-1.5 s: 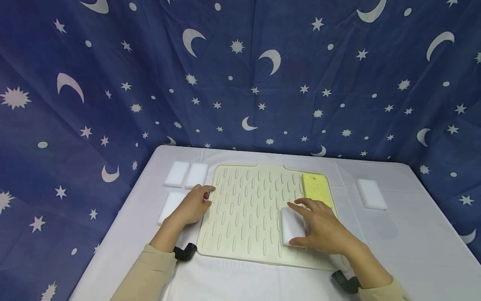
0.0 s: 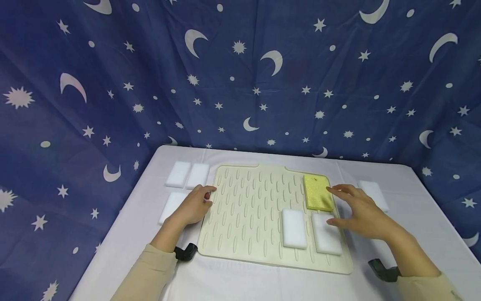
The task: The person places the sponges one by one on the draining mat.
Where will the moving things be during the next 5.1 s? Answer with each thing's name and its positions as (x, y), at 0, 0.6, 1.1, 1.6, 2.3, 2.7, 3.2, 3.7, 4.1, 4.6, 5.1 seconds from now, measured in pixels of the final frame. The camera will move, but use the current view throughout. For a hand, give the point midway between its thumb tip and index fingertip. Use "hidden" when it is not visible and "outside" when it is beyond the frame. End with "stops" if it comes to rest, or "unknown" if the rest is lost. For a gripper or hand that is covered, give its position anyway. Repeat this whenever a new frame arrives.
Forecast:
right hand: (325, 205) (338, 201) (347, 198) (356, 198) (365, 196) (369, 196) (369, 195) (368, 196) (368, 196) (367, 196) (363, 195)

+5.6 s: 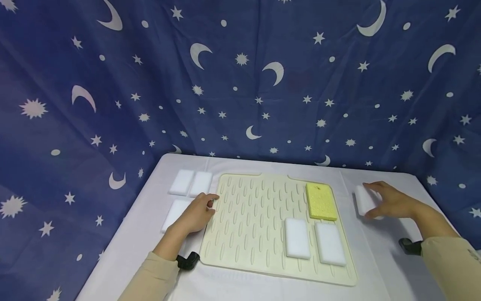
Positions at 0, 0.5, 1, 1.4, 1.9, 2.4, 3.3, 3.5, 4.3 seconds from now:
white rectangular sponge: (368, 201) (362, 199) (351, 198) (343, 197) (333, 195) (324, 194) (310, 193) (306, 194) (296, 196)
right hand: (363, 200) (354, 198) (344, 197) (336, 195) (326, 193) (317, 193) (304, 191) (300, 191) (290, 193)

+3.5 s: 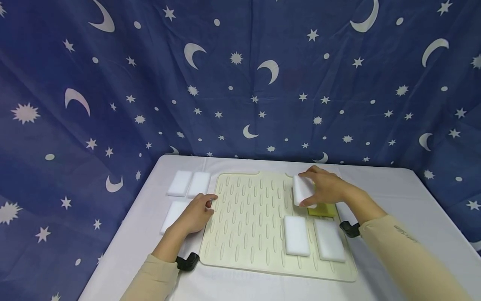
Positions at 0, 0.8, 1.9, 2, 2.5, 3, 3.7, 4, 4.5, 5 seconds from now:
white rectangular sponge: (304, 191) (294, 194) (291, 195) stops
right hand: (298, 189) (288, 191) stops

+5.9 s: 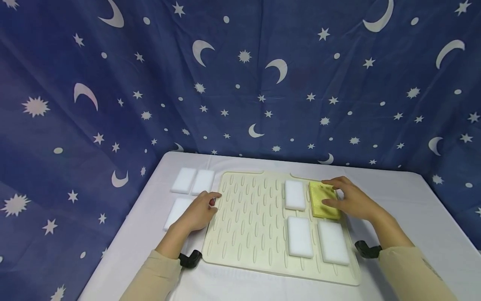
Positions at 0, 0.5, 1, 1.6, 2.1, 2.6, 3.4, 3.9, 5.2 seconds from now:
right hand: (321, 191) (328, 195) (334, 198) (339, 201) (340, 206) (337, 210) stops

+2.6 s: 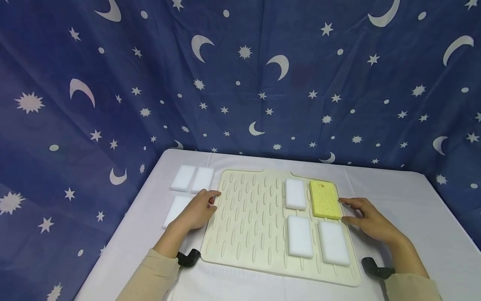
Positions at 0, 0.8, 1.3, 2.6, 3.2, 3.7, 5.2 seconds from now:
left hand: (217, 200) (218, 200) (218, 200) (217, 200) (213, 197) (203, 201) (187, 213)

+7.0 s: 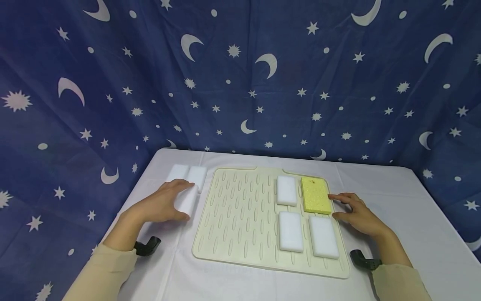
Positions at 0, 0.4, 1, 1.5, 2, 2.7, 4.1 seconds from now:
white rectangular sponge: (183, 201) (190, 197) (201, 192) (208, 187) (215, 184) (219, 183) (222, 183)
left hand: (191, 201) (197, 196) (207, 191) (215, 187) (221, 184) (225, 183) (228, 184)

